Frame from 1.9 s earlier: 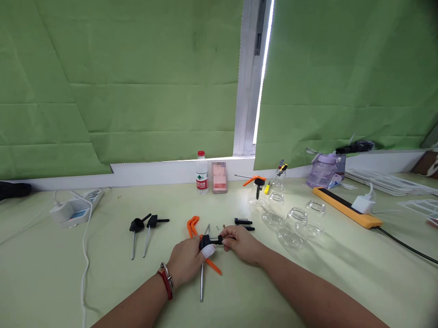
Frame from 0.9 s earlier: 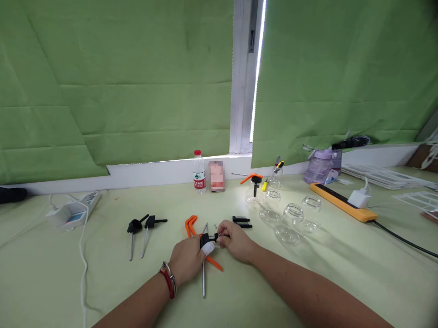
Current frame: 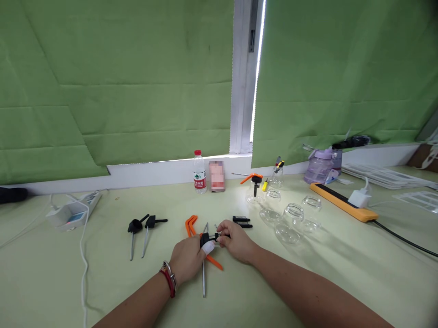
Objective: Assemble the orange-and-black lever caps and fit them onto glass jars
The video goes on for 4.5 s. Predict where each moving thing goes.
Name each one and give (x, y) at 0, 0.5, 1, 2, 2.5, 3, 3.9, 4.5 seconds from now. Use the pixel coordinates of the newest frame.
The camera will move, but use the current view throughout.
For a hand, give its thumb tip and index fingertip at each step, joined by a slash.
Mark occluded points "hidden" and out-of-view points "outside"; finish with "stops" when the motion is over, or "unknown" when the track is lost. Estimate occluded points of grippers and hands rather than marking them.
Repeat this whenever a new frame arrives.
black pump tube: (221, 236) (222, 235) (222, 236) (222, 235) (227, 235) (233, 232) (241, 230) (238, 233)
orange lever: (214, 261) (213, 262) (213, 261) (214, 262) (209, 270) (209, 275) stops
thin metal rod: (212, 235) (212, 235) (212, 235) (212, 235) (212, 241) (215, 245) stops
left hand: (211, 240)/(202, 251) (211, 241)/(203, 252) (211, 241)/(202, 251) (211, 241)/(202, 251) (209, 247)/(199, 255) (212, 251)/(201, 258) stops
right hand: (219, 239)/(218, 234) (219, 239)/(220, 235) (220, 239)/(221, 236) (219, 241)/(219, 235) (226, 240)/(225, 236) (235, 228)/(235, 232) (240, 227)/(244, 230) (241, 238)/(245, 237)

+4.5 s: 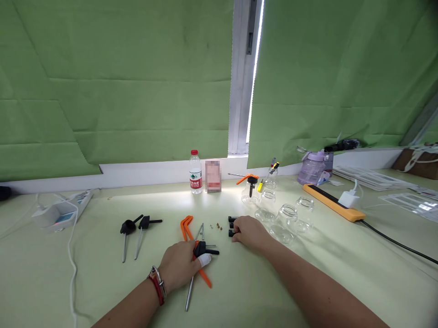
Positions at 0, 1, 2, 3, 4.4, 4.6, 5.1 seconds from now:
black cap with metal spout: (200, 249) (203, 267) (204, 253) hidden (216, 230) (211, 236) (157, 219)
orange lever: (205, 276) (196, 301) (191, 284) hidden (178, 220) (184, 219) (180, 221)
thin metal rod: (211, 245) (218, 265) (213, 259) (208, 233) stops
left hand: (208, 254)/(196, 260) (205, 283)/(195, 275) (200, 262)/(196, 259) unknown
right hand: (236, 239)/(240, 237) (208, 252)/(201, 250) (217, 262)/(221, 270) (210, 236)/(213, 240) (216, 237)/(217, 236) (212, 242)/(212, 244) (228, 207)/(230, 190)

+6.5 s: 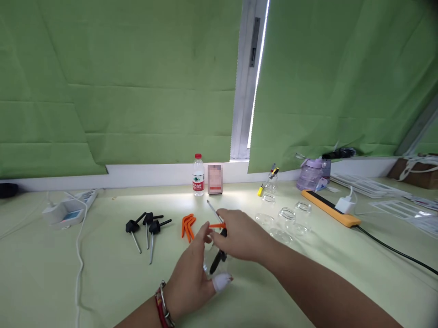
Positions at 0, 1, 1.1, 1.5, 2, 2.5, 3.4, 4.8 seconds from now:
black pump cap with orange lever: (224, 230) (198, 250) stops
clear glass jar: (215, 261) (196, 292) stops
small metal nozzle tip: (208, 201) (228, 240) (226, 239) (228, 240) (228, 241) (228, 239) (223, 230) (223, 231)
left hand: (224, 274)/(208, 225) (208, 248)/(206, 247) (207, 246)/(205, 247) stops
right hand: (214, 235)/(221, 231) (226, 237)/(227, 246) (225, 235)/(225, 246) (224, 233)/(226, 243) (223, 240)/(226, 240) (226, 241)/(227, 239) (228, 240)/(224, 244) (234, 230)/(230, 214)

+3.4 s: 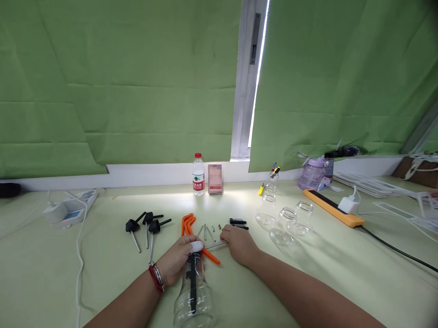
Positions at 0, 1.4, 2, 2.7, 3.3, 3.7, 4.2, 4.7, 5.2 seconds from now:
clear glass jar: (193, 295) (192, 296) (192, 296) (202, 292) (226, 265) (221, 262) (220, 262) (223, 264) (228, 256)
left hand: (206, 244)/(202, 248) (207, 244)/(204, 249) (207, 246)/(205, 249) (206, 241)/(202, 242) (206, 238)/(204, 247) (202, 230)/(201, 249) (200, 229)/(198, 247) (202, 234)/(199, 248) (198, 229)/(197, 249)
right hand: (228, 240)/(224, 244) (234, 230)/(230, 214) (232, 228)/(230, 213) (240, 217)/(235, 210) (234, 252)/(227, 254) (238, 281)/(226, 265) (238, 284)/(224, 253) (232, 282)/(226, 244) (244, 281)/(231, 289)

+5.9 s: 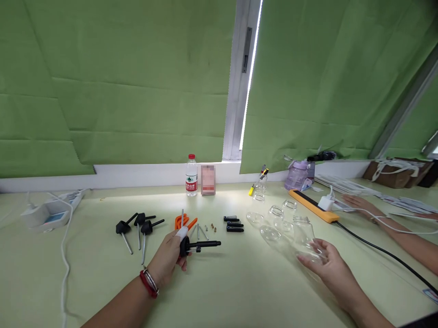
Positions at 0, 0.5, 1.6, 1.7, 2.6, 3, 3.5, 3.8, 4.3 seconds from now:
black pump cap with orange lever: (185, 246) (185, 249) (187, 248) (193, 236) (194, 248) (189, 246) (196, 246) (198, 244) (198, 243)
clear glass jar: (308, 243) (286, 229) (284, 225) stops
left hand: (189, 226)/(189, 244) (190, 228)/(190, 244) (186, 226)/(190, 240) (188, 232)/(189, 225) (201, 250)/(192, 256) (196, 250)/(189, 254) (204, 249)/(193, 255) (205, 246)/(196, 252) (204, 246)/(195, 252)
right hand: (300, 254)/(313, 239) (285, 244)/(292, 225) (214, 249)/(202, 240) (215, 240)/(208, 240) (217, 246)/(209, 238) (212, 245)/(203, 238) (219, 244)/(211, 236) (217, 243)/(212, 240) (217, 240)/(214, 238)

